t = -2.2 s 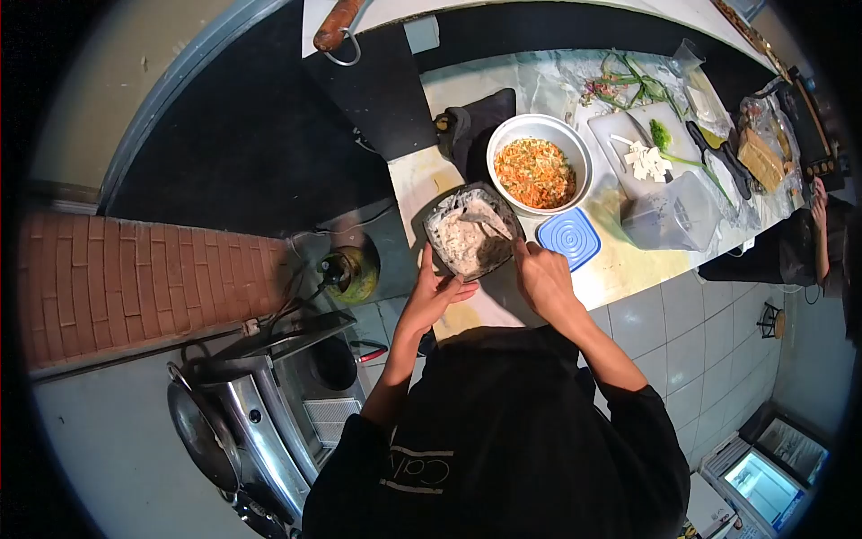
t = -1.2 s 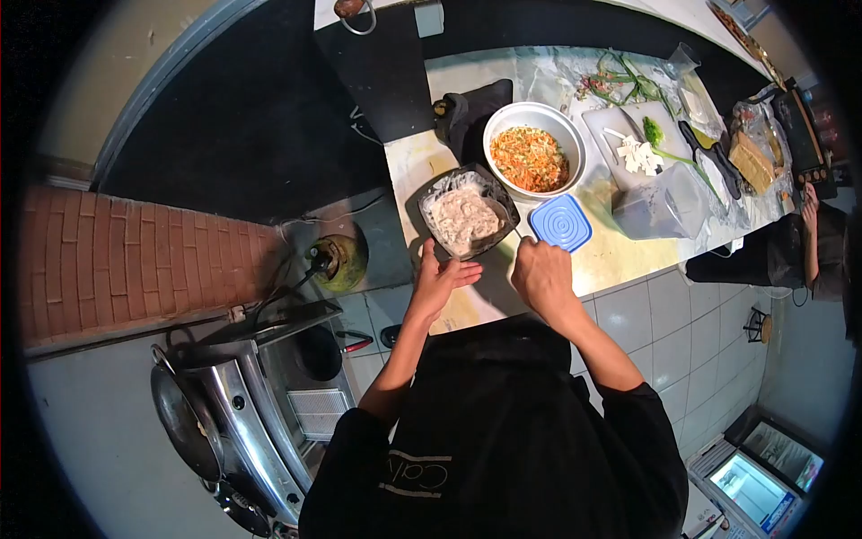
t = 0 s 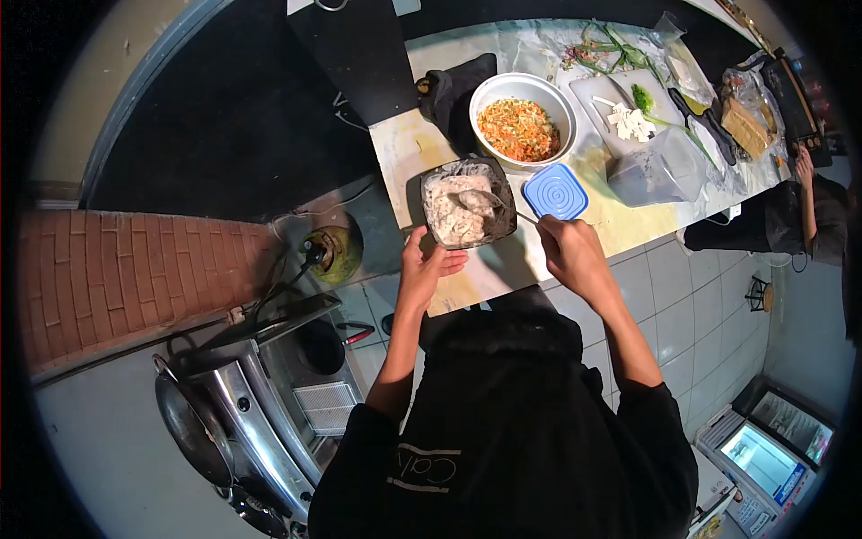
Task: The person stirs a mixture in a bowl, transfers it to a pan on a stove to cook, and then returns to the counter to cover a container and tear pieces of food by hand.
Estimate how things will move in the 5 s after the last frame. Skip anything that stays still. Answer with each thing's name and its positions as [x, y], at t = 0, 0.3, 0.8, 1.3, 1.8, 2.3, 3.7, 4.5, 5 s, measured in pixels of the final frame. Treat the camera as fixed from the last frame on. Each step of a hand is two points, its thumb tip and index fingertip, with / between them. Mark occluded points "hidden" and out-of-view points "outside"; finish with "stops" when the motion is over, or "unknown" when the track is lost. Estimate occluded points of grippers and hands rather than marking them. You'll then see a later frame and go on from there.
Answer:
dark square bowl of batter: [466, 203] [471, 207] [480, 209] [481, 208] [485, 193] [482, 179] hidden hidden hidden
batter-coated mixing spoon: [496, 206] [484, 235] [490, 238] [490, 231] [494, 214] [467, 211] hidden hidden hidden
left hand: [442, 239]/[434, 224] [434, 237]/[423, 220] [435, 237]/[424, 220] [432, 237]/[422, 220] [425, 230]/[420, 217] [405, 211]/[414, 209] [314, 519]/[313, 509] outside outside
right hand: [549, 239]/[549, 233] [537, 255]/[536, 252] [541, 256]/[539, 251] [542, 256]/[542, 251] [547, 242]/[546, 239] [499, 228]/[511, 210] [294, 505]/[296, 501] [376, 533]/[373, 529] [377, 535]/[379, 535]

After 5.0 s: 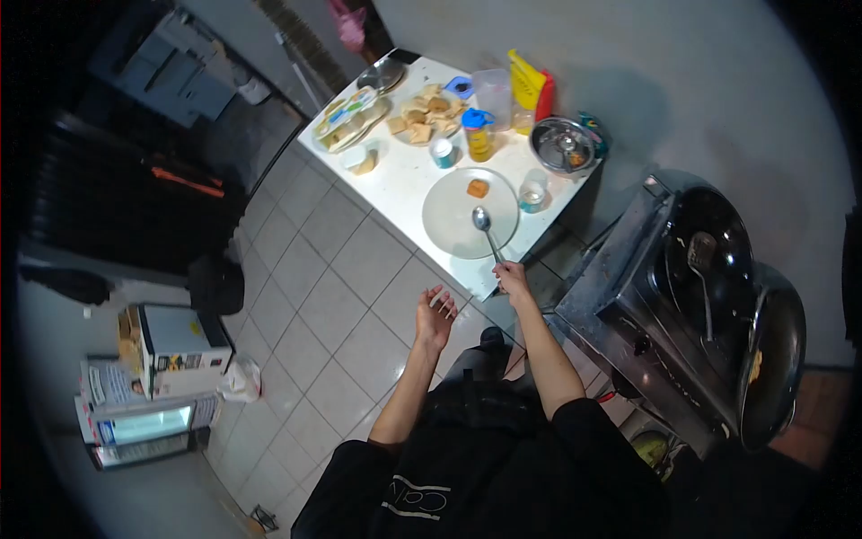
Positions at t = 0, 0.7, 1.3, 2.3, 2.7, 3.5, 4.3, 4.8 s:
shiny metal spoon: [488, 233] [774, 433] [771, 402] [784, 385] [790, 389] [772, 374] [781, 387] [774, 378]
yellow fried batter piece: [756, 367] [756, 367] [756, 367] [761, 354] [764, 362] [751, 349] stops
left hand: [425, 285]/[440, 285] [727, 361]/[727, 351] [753, 322]/[752, 300] [749, 285]/[749, 274] [756, 280]/[754, 270] [756, 298]/[753, 287] stops
right hand: [495, 264]/[493, 270] [752, 476]/[747, 473] [776, 413]/[775, 411] [791, 398]/[785, 400] [794, 405]/[791, 404] [775, 388]/[773, 401] [785, 399]/[785, 401] [780, 388]/[776, 395]

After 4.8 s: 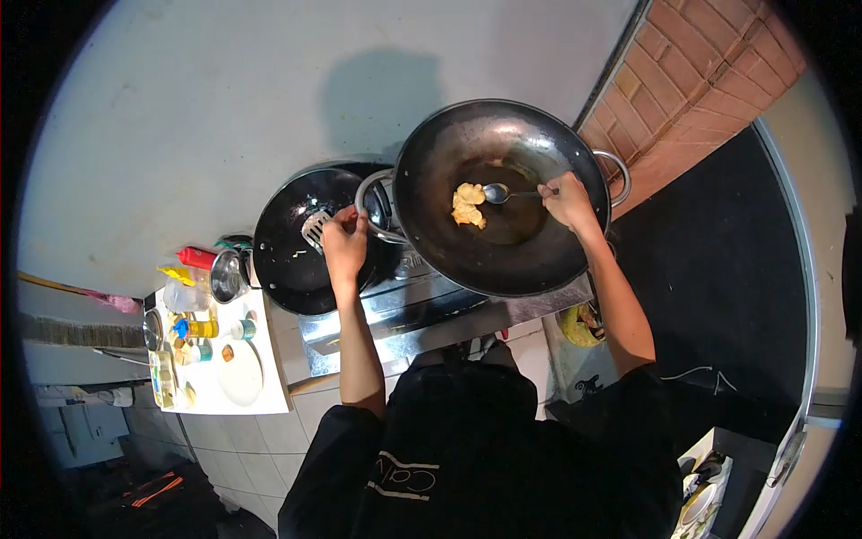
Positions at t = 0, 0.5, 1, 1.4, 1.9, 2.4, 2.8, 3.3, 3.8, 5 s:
shiny metal spoon: [513, 194] [486, 200] [510, 218] [506, 219] [516, 208] [516, 198] [514, 195] [516, 186] [506, 190] [498, 195]
yellow fried batter piece: [467, 205] [458, 216] [482, 212] [484, 211] [493, 197] [484, 193] [479, 188] stops
left hand: [363, 209]/[356, 205] [363, 209]/[353, 204] [365, 209]/[356, 204] [364, 209]/[352, 202] [365, 208]/[353, 203] [365, 208]/[354, 203] [366, 209]/[352, 204] [380, 245]/[362, 237] [367, 216]/[353, 208] [363, 213]/[351, 204]
right hand: [542, 183]/[551, 191] [522, 194]/[530, 201] [545, 213]/[551, 218] [542, 216]/[549, 217] [551, 203]/[557, 211] [550, 204]/[554, 198] [555, 200]/[553, 197] [550, 187]/[539, 184] [545, 194]/[528, 184] [545, 211]/[528, 195]

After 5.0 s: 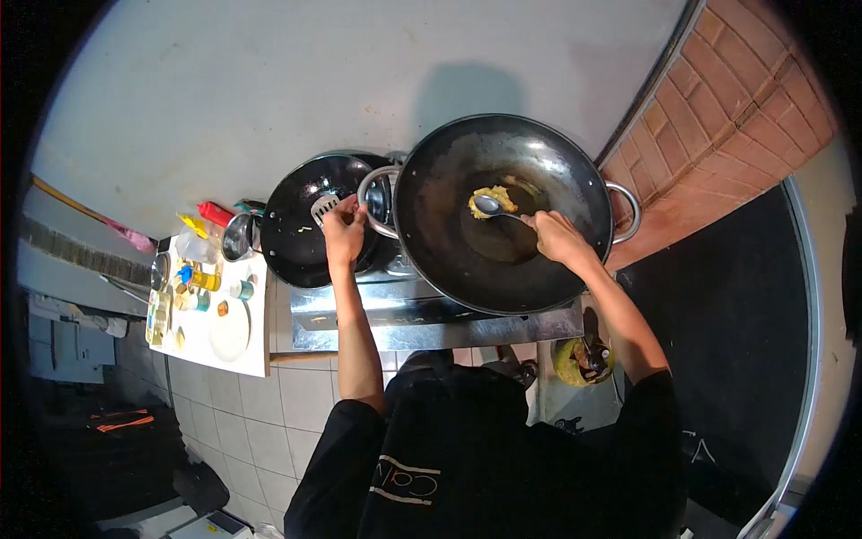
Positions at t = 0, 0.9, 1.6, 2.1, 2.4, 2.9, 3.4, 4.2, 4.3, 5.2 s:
shiny metal spoon: [500, 210] [501, 212] [510, 203] [507, 206] [508, 200] [495, 212] [496, 213] [517, 208] [518, 209] [494, 210]
left hand: [365, 202]/[357, 192] [365, 204]/[357, 194] [366, 202]/[357, 191] [365, 201]/[357, 191] [365, 201]/[356, 192] [367, 201]/[359, 191] [367, 200]/[361, 191] [370, 201]/[358, 191] [364, 202]/[352, 194] [351, 222]/[339, 213]
right hand: [543, 234]/[530, 215] [539, 234]/[532, 220] [551, 220]/[534, 200] [542, 230]/[540, 219] [546, 210]/[538, 200] [536, 232]/[525, 214] [532, 232]/[528, 217] [546, 230]/[541, 216] [545, 230]/[540, 217] [532, 221]/[526, 211]

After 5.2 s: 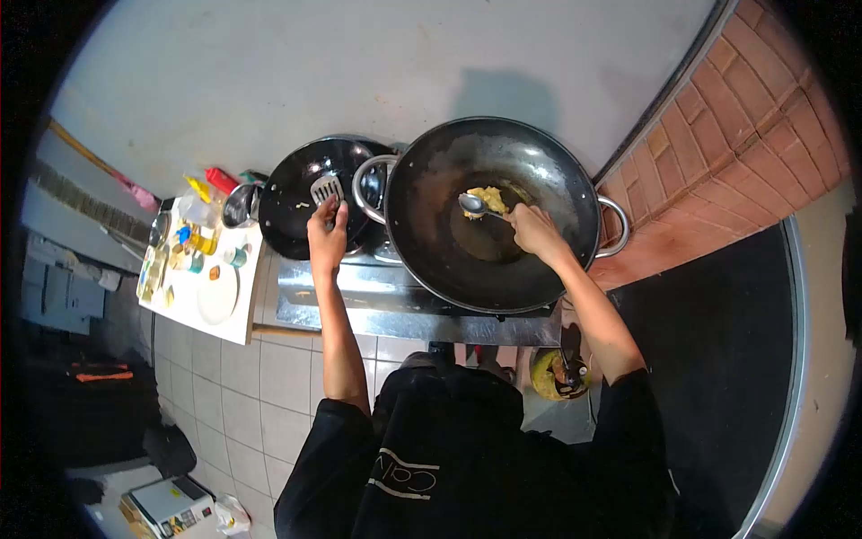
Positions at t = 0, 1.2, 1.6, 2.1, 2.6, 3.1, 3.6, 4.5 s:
shiny metal spoon: [483, 209] [482, 205] [497, 204] [488, 210] [490, 213] [491, 209] [488, 212] [505, 203]
left hand: [344, 201]/[335, 192] [363, 185]/[359, 178] stops
right hand: [519, 224]/[514, 214] [520, 221]/[516, 220] [537, 223]/[523, 204] [528, 233]/[514, 216] [517, 234]/[518, 225] [524, 234]/[517, 225] [520, 238]/[512, 223] [532, 225]/[524, 206]

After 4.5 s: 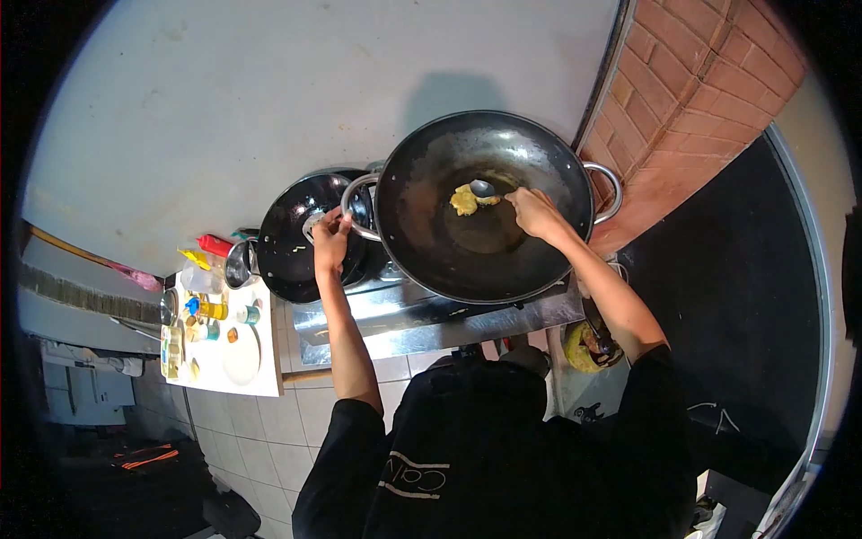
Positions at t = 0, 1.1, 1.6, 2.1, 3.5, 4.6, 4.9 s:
shiny metal spoon: [492, 193] [524, 190] [508, 195] [493, 177] [479, 199] [467, 205] [467, 205]
yellow fried batter piece: [467, 199] [471, 198] [459, 197] [452, 188] [462, 194] [467, 187] [468, 187]
right hand: [524, 207]/[511, 191] [551, 198]/[550, 190] [533, 194]/[539, 190] [521, 177]/[527, 178] [515, 212]/[511, 206] [501, 212]/[500, 214] [503, 213]/[500, 215]

